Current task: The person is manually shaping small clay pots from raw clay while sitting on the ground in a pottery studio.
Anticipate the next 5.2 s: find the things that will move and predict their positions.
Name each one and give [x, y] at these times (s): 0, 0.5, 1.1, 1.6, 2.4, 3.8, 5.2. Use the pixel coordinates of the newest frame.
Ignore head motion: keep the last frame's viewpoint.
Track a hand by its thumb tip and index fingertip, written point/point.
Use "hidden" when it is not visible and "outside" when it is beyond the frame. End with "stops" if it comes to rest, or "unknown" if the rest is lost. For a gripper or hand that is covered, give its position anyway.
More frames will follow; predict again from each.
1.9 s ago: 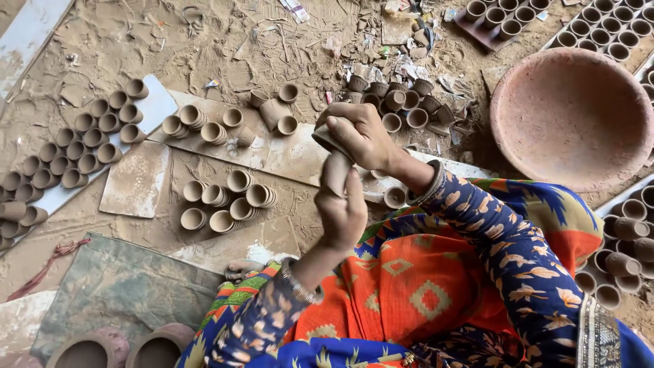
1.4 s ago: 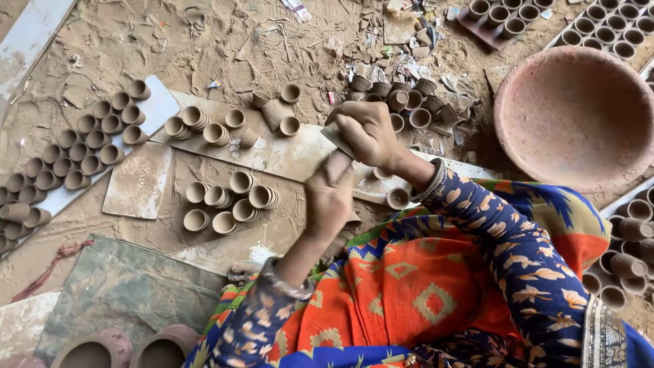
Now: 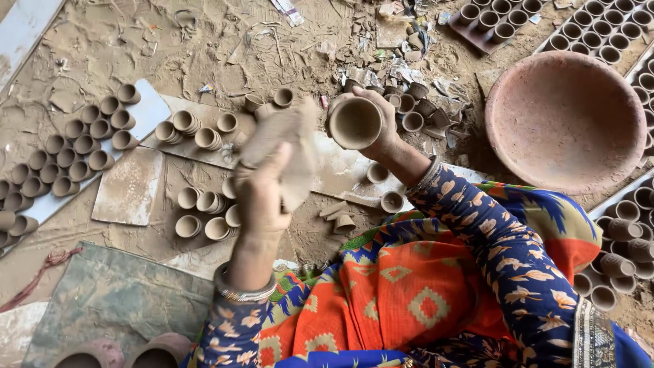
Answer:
small clay cup: [356, 123] [336, 135] [319, 106] [283, 166] [176, 210] [166, 219] [166, 219]
small clay cup: [378, 173] [378, 173] [378, 173] [378, 173] [378, 173] hidden [294, 134]
flat clay-coated sanding sheet: [284, 153] [265, 154] [192, 158] [136, 204] [178, 131] [309, 68] [237, 99]
left hand: [288, 146]/[288, 117] [244, 142]/[251, 122] [177, 156]/[192, 133] [111, 230]/[116, 204] [177, 157]/[184, 126] [285, 79]/[309, 58] [201, 103]/[214, 76]
right hand: [362, 87]/[338, 108] [335, 101]/[318, 123] [320, 115]/[318, 84] [296, 157]/[293, 158] [260, 189]/[255, 188] [320, 209]/[316, 207] [304, 141]/[300, 143]

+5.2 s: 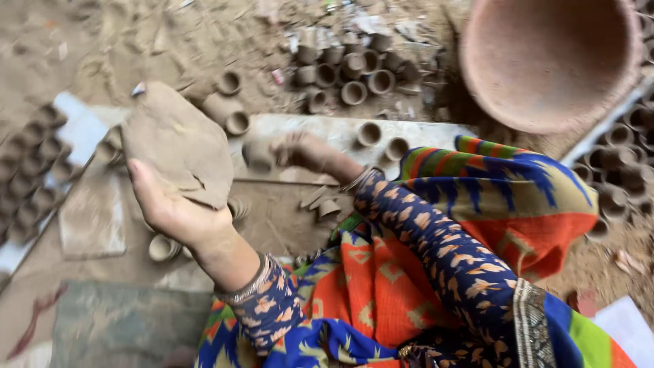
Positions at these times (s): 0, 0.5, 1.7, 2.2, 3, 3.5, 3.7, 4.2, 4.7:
small clay cup: [262, 153] [151, 236] [216, 226] [233, 266] [168, 304] [196, 306] [192, 316] [197, 312] [174, 310]
flat clay-coated sanding sheet: [179, 143] [179, 190] [169, 226] [247, 218] [219, 242] [225, 257] [223, 263] [226, 252] [231, 225]
left hand: [133, 167]/[144, 123] [131, 190]/[150, 140] [218, 248]/[161, 219] [311, 225]/[293, 199] [268, 260]/[196, 212] [257, 277]/[224, 225] [254, 283]/[215, 234] [231, 261]/[204, 215] [198, 228]/[199, 186]
right hand: [280, 147]/[276, 149] [227, 117]/[209, 124] [239, 125]/[228, 144] [239, 211]/[236, 196] [231, 169]/[237, 190] [233, 205]/[242, 215] [225, 228]/[233, 219] [236, 221]/[245, 218] [235, 232]/[241, 214]

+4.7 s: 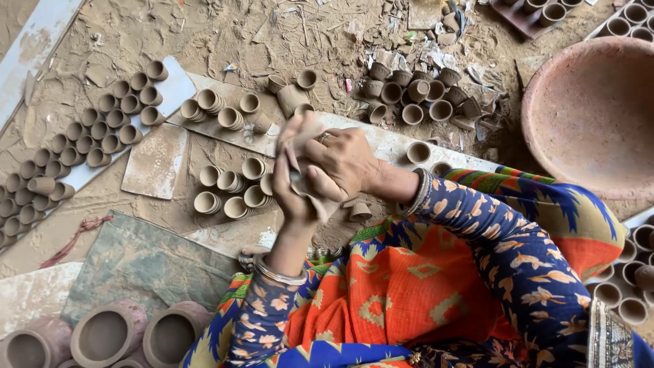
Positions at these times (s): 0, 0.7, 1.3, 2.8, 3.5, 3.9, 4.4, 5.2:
small clay cup: [307, 172] [305, 167] [319, 175] [329, 170] [316, 160] [301, 165] [324, 169] [325, 169]
flat clay-coated sanding sheet: [305, 164] [297, 162] [313, 173] [323, 165] [301, 152] [290, 163] [316, 164] [322, 165]
left hand: [280, 154]/[287, 121] [304, 174]/[287, 129] [337, 196]/[324, 163] [339, 186]/[320, 146] [301, 150]/[289, 113] [304, 181]/[291, 133] [333, 181]/[306, 139] [337, 179]/[316, 139]
right hand: [309, 169]/[313, 159] [309, 163]/[316, 160] [305, 173]/[318, 172] [310, 160]/[325, 172] [307, 152]/[305, 145] [306, 167]/[314, 155] [306, 158]/[317, 167] [306, 166]/[312, 167]

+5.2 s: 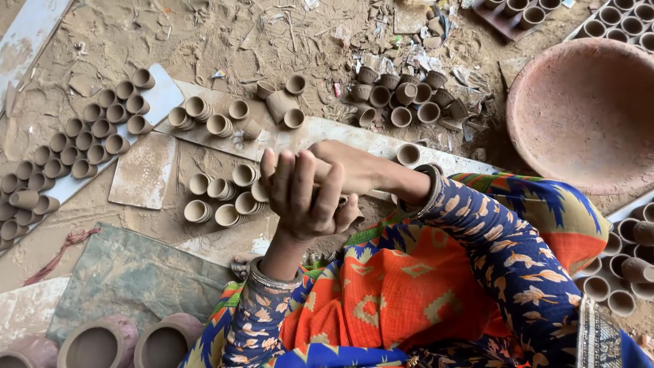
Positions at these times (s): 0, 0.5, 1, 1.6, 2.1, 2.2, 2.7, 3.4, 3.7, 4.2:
small clay cup: [319, 176] [301, 168] [307, 173] [318, 174] [307, 163] [301, 164] [301, 168] [300, 168] [299, 173] [299, 179]
flat clay-coated sanding sheet: [315, 172] [297, 170] [293, 172] [312, 169] [302, 163] [282, 149] [287, 155] [287, 164] [293, 164] [289, 156]
left hand: [330, 186]/[307, 147] [271, 145]/[290, 121] [321, 193]/[301, 154] [331, 182]/[299, 140] [278, 138]/[296, 112] [283, 145]/[288, 114] [284, 160]/[284, 126] [296, 171]/[284, 131] [273, 146]/[291, 119] [269, 135]/[275, 112]
right hand: [300, 173]/[306, 174] [302, 173]/[312, 153] [301, 166]/[311, 165] [300, 166]/[311, 174] [308, 176]/[314, 154] [302, 167]/[301, 151] [300, 161]/[319, 157] [299, 158]/[312, 161] [300, 182]/[299, 153] [299, 182]/[304, 167]

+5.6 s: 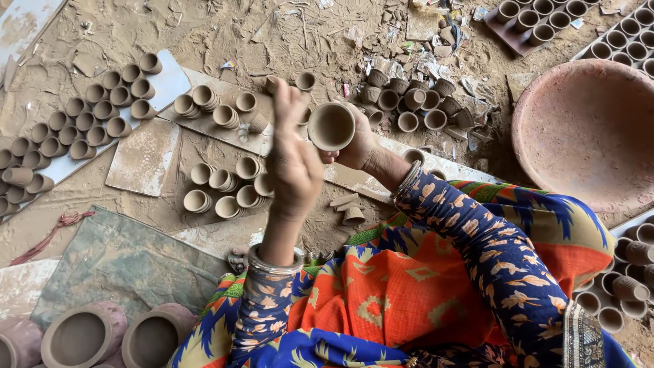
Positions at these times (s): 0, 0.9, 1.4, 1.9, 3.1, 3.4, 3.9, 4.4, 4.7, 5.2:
flat clay-coated sanding sheet: [293, 143] [314, 156] [322, 155] [296, 144] [291, 140] [335, 166] [320, 145] [307, 157] [331, 159] [326, 164]
left hand: [297, 132]/[294, 98] [349, 156]/[347, 145] [326, 140]/[326, 125] [358, 174]/[345, 139] [345, 150]/[344, 135] [353, 161]/[354, 149] [337, 144]/[337, 135] [349, 156]/[341, 137] [344, 156]/[337, 134] [334, 154]/[331, 137]
right hand: [340, 97]/[323, 125] [344, 106]/[330, 126] [329, 111]/[327, 129] [331, 111]/[338, 128] [331, 105]/[329, 117] [341, 112]/[326, 116] [325, 107]/[319, 112] [323, 107]/[321, 124] [334, 109]/[321, 114] [320, 115]/[321, 123]

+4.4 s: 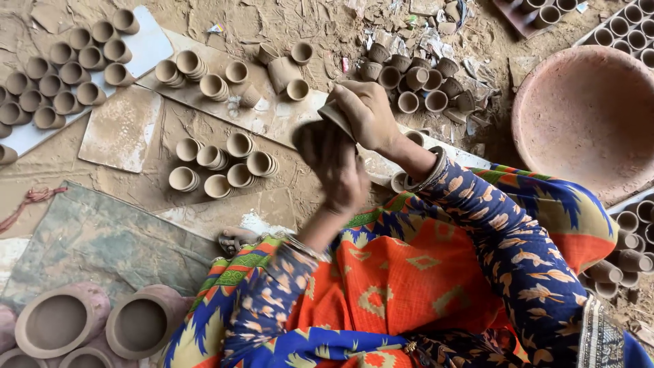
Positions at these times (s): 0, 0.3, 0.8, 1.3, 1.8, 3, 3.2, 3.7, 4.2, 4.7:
small clay cup: [339, 117] [347, 115] [338, 119] [349, 121] [353, 100] [354, 103] [355, 118] [361, 117] [353, 96] [350, 110]
flat clay-coated sanding sheet: [317, 141] [345, 146] [338, 150] [344, 154] [336, 133] [345, 129] [353, 149] [335, 146] [335, 125] [305, 125]
left hand: [362, 144]/[356, 123] [360, 144]/[354, 120] [348, 141]/[345, 122] [355, 147]/[356, 137] [348, 124]/[352, 111] [359, 129]/[355, 114] [363, 144]/[357, 128] [375, 149]/[374, 124] [351, 123]/[348, 102] [362, 134]/[361, 117]
right hand: [339, 88]/[333, 106] [356, 92]/[337, 96] [337, 97]/[333, 105] [351, 97]/[341, 104] [349, 84]/[339, 89] [363, 79]/[343, 90] [363, 93]/[342, 96] [369, 85]/[350, 93] [352, 79]/[344, 85] [349, 74]/[339, 99]

